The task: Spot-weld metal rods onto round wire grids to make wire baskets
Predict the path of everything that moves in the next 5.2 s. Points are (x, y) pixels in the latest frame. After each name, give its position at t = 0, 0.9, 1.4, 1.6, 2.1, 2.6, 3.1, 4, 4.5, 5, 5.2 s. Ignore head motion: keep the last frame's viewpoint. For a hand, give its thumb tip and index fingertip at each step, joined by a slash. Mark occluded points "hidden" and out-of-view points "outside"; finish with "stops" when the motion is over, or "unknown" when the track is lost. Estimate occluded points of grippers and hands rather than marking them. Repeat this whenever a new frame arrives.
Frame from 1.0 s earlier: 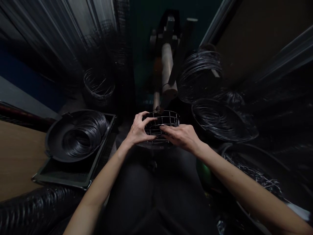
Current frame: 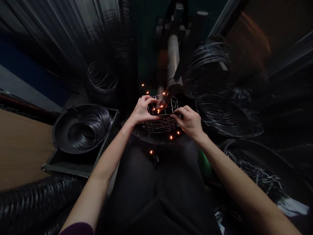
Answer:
round wire basket: (161, 115) (155, 119) (160, 125) (159, 125) (162, 122) (162, 122) (161, 121) (158, 111) (158, 103) (153, 104) (152, 102)
left hand: (158, 117)/(157, 102) (145, 126)/(134, 105) (151, 133)/(156, 117) (151, 131)/(156, 115) (153, 130)/(156, 114) (153, 129)/(156, 112) (154, 126)/(156, 109) (152, 112)/(154, 96) (153, 116)/(149, 89) (143, 124)/(139, 98) (140, 125)/(139, 98)
right hand: (171, 113)/(173, 113) (188, 154)/(185, 152) (161, 131)/(162, 125) (166, 132)/(162, 123) (168, 127)/(163, 122) (168, 126)/(163, 121) (168, 123)/(163, 118) (168, 108)/(170, 108) (229, 116)/(225, 113) (233, 153)/(234, 155) (250, 152)/(246, 152)

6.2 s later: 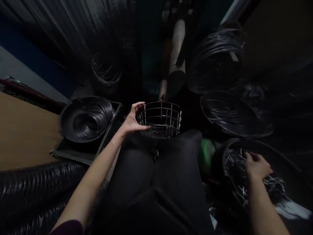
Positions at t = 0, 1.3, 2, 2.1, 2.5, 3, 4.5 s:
round wire basket: (159, 119) (164, 119) (165, 113) (164, 113) (163, 112) (162, 110) (157, 114)
left hand: (150, 127)/(143, 103) (158, 127)/(158, 112) (159, 119)/(160, 103) (159, 118)/(160, 103) (158, 117)/(159, 102) (159, 109)/(158, 95) (152, 120)/(153, 104)
right hand: (246, 146)/(243, 148) (168, 126)/(162, 119) (172, 119)/(163, 113) (171, 118)/(163, 113) (170, 116)/(163, 111) (171, 106)/(171, 107) (157, 119)/(160, 112)

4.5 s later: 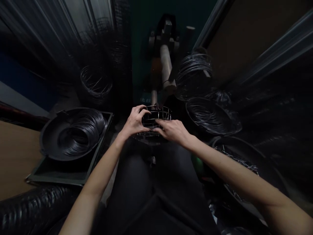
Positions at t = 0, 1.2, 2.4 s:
round wire basket: (155, 123) (160, 123) (157, 116)
left hand: (150, 128)/(150, 114) (156, 128)/(155, 114) (155, 117)/(152, 104)
right hand: (155, 128)/(156, 121) (168, 127)/(159, 120) (165, 113)/(165, 113)

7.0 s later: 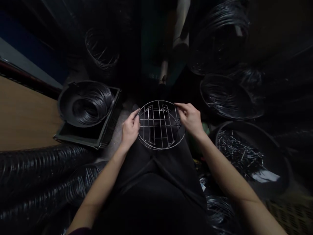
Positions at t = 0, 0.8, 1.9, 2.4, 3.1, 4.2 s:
round wire grid basket: (161, 125) (159, 126) (169, 135) (169, 135) (165, 134) (160, 135)
left hand: (139, 115)/(141, 110) (147, 121)/(140, 113) (103, 110)/(100, 110) (97, 114)/(94, 114) (46, 101)/(50, 106) (150, 114)/(154, 110)
right hand: (179, 108)/(174, 104) (175, 116)/(173, 108) unknown

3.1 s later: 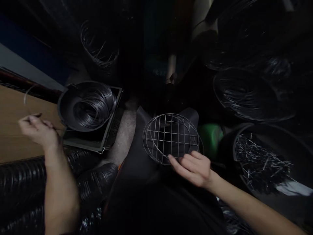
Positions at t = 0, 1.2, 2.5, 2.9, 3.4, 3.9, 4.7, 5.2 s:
round wire grid basket: (171, 138) (166, 138) (175, 135) (167, 135) (166, 137) (165, 137) (172, 129) (149, 130)
left hand: (35, 113)/(41, 117) (155, 120)/(159, 113) (158, 120)/(159, 115) (154, 118)/(155, 113) (158, 122)/(159, 114) (159, 120)/(161, 114) (161, 121)/(162, 114) (167, 117)/(170, 108)
right hand: (174, 158)/(168, 162) (194, 145)/(193, 137) (171, 162)/(191, 148) (200, 152)/(196, 144) (198, 143)/(196, 134) (190, 152)/(195, 138) (170, 163)/(191, 151) (264, 154)/(258, 150)

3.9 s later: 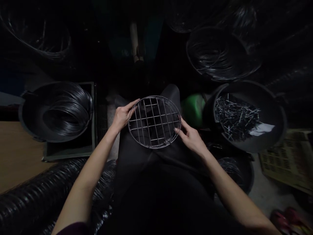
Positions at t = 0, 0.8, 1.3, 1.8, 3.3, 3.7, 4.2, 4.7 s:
round wire grid basket: (155, 121) (156, 118) (150, 120) (158, 99) (156, 112) (155, 108) (150, 86) (146, 79)
left hand: (138, 108)/(139, 100) (140, 108)/(141, 100) (143, 102)/(145, 91) (147, 111)/(156, 79) (152, 124)/(150, 97) (146, 120)/(147, 98) (140, 101)/(137, 76) (137, 93)/(133, 67)
right hand: (175, 129)/(177, 114) (161, 145)/(178, 128) (238, 111)/(234, 109) (229, 102)/(228, 102) (179, 126)/(179, 122) (154, 118)/(151, 110) (150, 97)/(145, 95) (148, 88)/(142, 86)

